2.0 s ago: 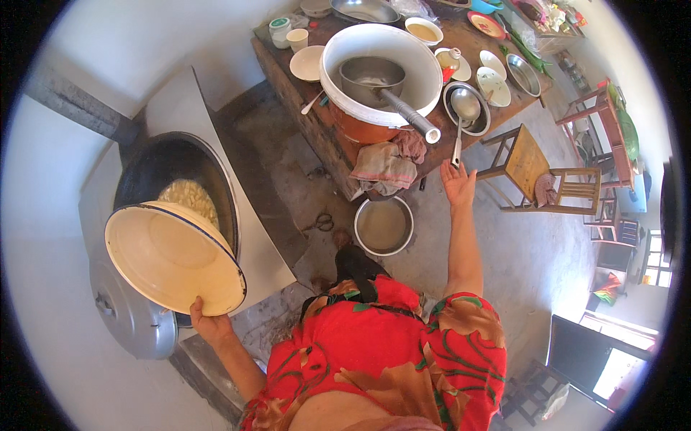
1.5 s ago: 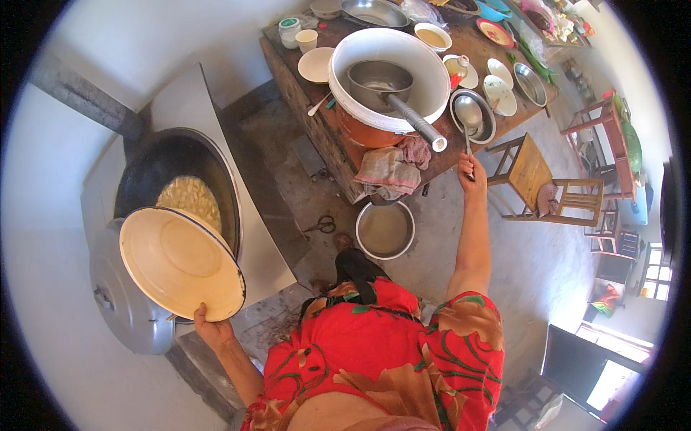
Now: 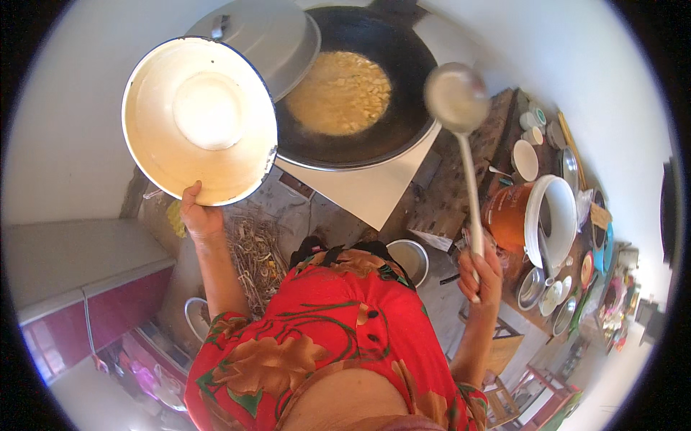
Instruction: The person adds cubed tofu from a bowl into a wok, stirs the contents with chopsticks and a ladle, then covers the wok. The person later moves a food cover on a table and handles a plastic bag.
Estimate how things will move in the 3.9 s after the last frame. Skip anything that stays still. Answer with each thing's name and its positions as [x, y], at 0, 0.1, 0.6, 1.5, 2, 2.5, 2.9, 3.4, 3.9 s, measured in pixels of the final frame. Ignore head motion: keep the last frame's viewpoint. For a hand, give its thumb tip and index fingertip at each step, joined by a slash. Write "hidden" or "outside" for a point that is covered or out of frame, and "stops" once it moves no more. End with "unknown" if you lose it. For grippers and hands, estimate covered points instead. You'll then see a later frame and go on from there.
cream enamel basin: [200, 121] [188, 134] [170, 185] [174, 184] [178, 198] [182, 219] [187, 196] [190, 189] [195, 205]
long-handled metal ladle: [463, 140] [420, 126] [375, 104] [352, 121] [378, 84] [346, 59] [325, 93] [373, 92] [340, 63]
pair of wooden chopsticks: [152, 195] [147, 211] [148, 258] [148, 256] [152, 266] [158, 282] [156, 255] [156, 246] [164, 261]
left hand: [198, 184]/[193, 168] [190, 196]/[184, 180] [180, 239]/[174, 227] [183, 238]/[177, 225] [186, 249]/[182, 236] [191, 265]/[186, 253] [190, 244]/[187, 231] [191, 236]/[188, 223] [198, 250]/[195, 237]
right hand: [480, 256]/[475, 230] [449, 221]/[444, 198] [387, 150]/[389, 140] [393, 166]/[386, 144] [394, 124]/[398, 107] [355, 103]/[358, 93] [361, 139]/[357, 119] [405, 143]/[403, 123] [358, 105]/[358, 89]

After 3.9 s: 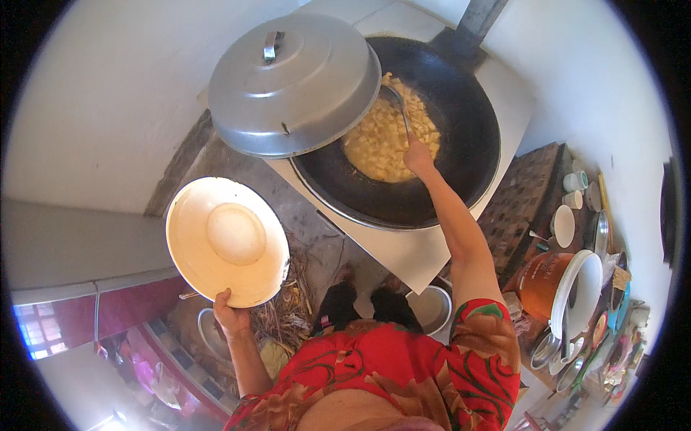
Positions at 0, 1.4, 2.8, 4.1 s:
cream enamel basin: [228, 241] [235, 242] [241, 240] [248, 236]
long-handled metal ladle: [398, 106] [409, 124] [439, 134] [439, 147]
left hand: [228, 290]/[225, 274] [236, 294]/[230, 276] [239, 292]/[234, 274] [245, 289]/[241, 269]
right hand: [411, 154]/[412, 135] [415, 170]/[415, 155] [458, 179]/[455, 163] [465, 190]/[463, 180]

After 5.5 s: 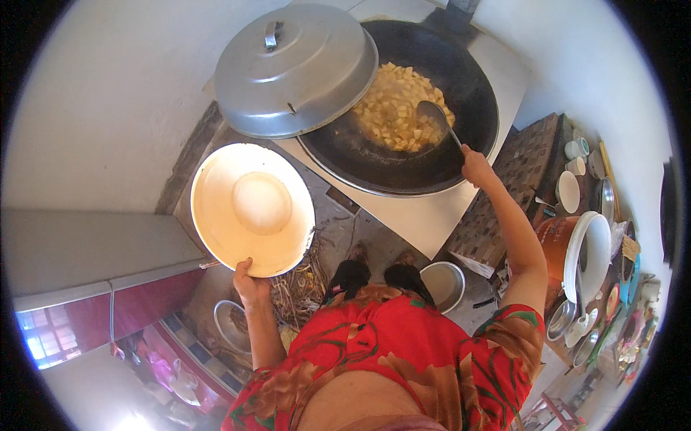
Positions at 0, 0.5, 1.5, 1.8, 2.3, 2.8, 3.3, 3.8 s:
cream enamel basin: [253, 210] [251, 220] [267, 208] [254, 216] [255, 221] [263, 214] stops
long-handled metal ladle: [438, 119] [401, 89] [447, 111] [412, 113] [371, 120] [382, 144] [430, 147] [421, 123]
pair of wooden chopsticks: [208, 264] [210, 275] [218, 263] [211, 274] [214, 279] [219, 271] [216, 269] [214, 267]
right hand: [467, 165]/[465, 152] [414, 137]/[413, 124] [462, 156]/[461, 146] [423, 156]/[419, 142] [412, 164]/[400, 143] [456, 188]/[433, 165] [497, 183]/[476, 163] [458, 168]/[447, 147]

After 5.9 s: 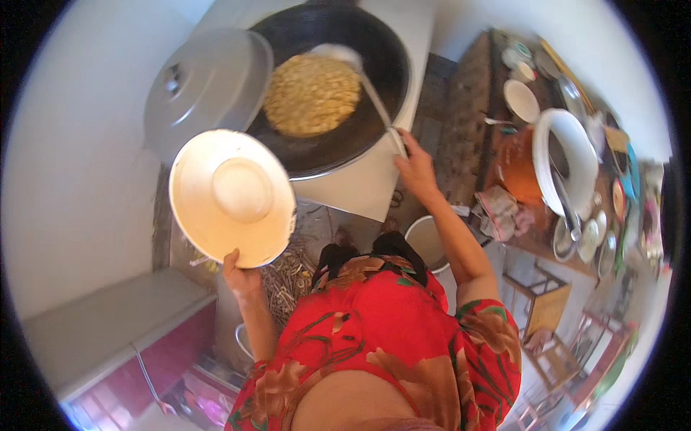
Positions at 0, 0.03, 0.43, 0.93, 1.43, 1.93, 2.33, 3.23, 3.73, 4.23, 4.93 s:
cream enamel basin: [232, 198] [231, 199] [229, 207] [225, 210] [229, 205] [239, 189] [259, 151] [268, 148] [275, 152] [291, 159] [307, 159]
long-handled metal ladle: [357, 72] [356, 65] [371, 70] [358, 78] [363, 96] [351, 81] [578, 125] [575, 247] [568, 239] [565, 236] [562, 240]
pair of wooden chopsticks: [200, 261] [198, 262] [199, 271] [198, 274] [202, 268] [202, 243] [206, 205] [199, 199] [201, 200] [210, 202] [223, 198]
left hand: [234, 252]/[232, 236] [233, 252]/[231, 236] [234, 258]/[228, 242] [233, 260]/[227, 245] [235, 255]/[233, 239] [238, 236]/[236, 223] [248, 205]/[249, 188] [246, 208]/[246, 185] [250, 212]/[251, 191] [260, 218]/[259, 196] [273, 217]/[273, 195]
right hand: [393, 157]/[394, 130] [396, 156]/[399, 131] [391, 157]/[388, 149] [375, 171]/[375, 167] [379, 174]/[376, 173] [388, 187]/[393, 177] [516, 246]/[512, 227] [547, 273]/[547, 271] [552, 250]/[550, 254] [551, 253]/[543, 243] [549, 277]/[537, 251]

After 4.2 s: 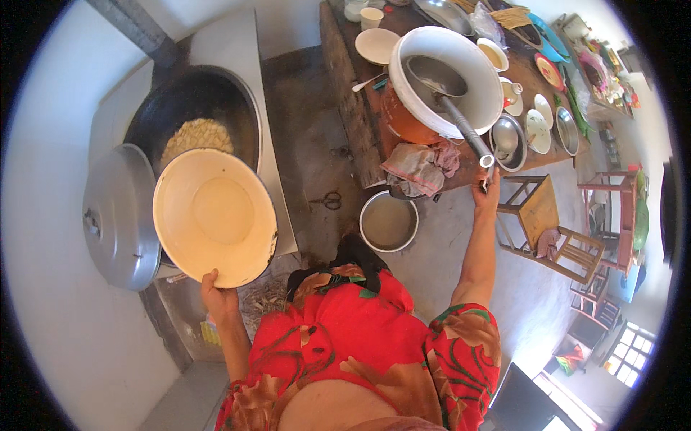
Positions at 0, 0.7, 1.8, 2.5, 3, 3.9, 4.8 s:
cream enamel basin: [215, 218] [225, 212] [278, 204] [253, 195] [217, 208] [182, 304] [201, 339]
pair of wooden chopsticks: [176, 278] [182, 271] [208, 246] [190, 238] [189, 271] [210, 157] [198, 168]
left hand: [214, 272]/[208, 256] [221, 267]/[216, 250] [253, 254]/[249, 236] [234, 246]/[233, 228] [224, 268]/[220, 245] [203, 337]/[199, 323] [224, 361]/[217, 350]
right hand: [496, 168]/[483, 163] [509, 191]/[484, 172] [325, 225]/[319, 211] [323, 216]/[307, 202] [266, 240]/[255, 235] [207, 145]/[215, 145] [193, 158]/[197, 161]

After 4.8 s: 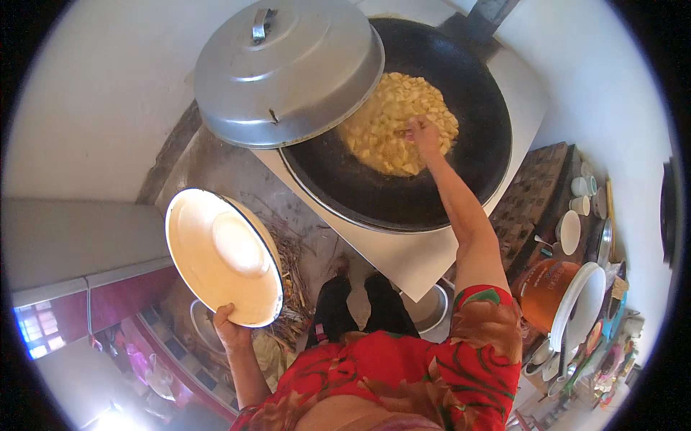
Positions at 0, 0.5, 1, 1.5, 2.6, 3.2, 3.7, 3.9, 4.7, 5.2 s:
cream enamel basin: [225, 258] [225, 251] [224, 252] [226, 253] [231, 253] [236, 251] [229, 257] [228, 258] [237, 238] [265, 225]
pair of wooden chopsticks: [404, 130] [422, 123] [455, 108] [373, 121] [403, 124] [405, 131] [441, 101] [397, 101] [393, 147] [439, 190]
left hand: [232, 307]/[228, 282] [231, 300]/[228, 275] [231, 299]/[227, 277] [229, 299]/[229, 278] [231, 300]/[232, 278] [235, 299]/[235, 278] [233, 304]/[230, 283] [232, 305]/[230, 284] [228, 289]/[228, 266] [245, 286]/[245, 260]
right hand: [414, 120]/[410, 125] [430, 114]/[428, 118] [463, 96]/[460, 100] [388, 114]/[387, 119] [412, 117]/[412, 120] [415, 122]/[414, 126] [452, 97]/[448, 99] [403, 96]/[401, 98] [415, 150]/[409, 154] [464, 185]/[457, 187]

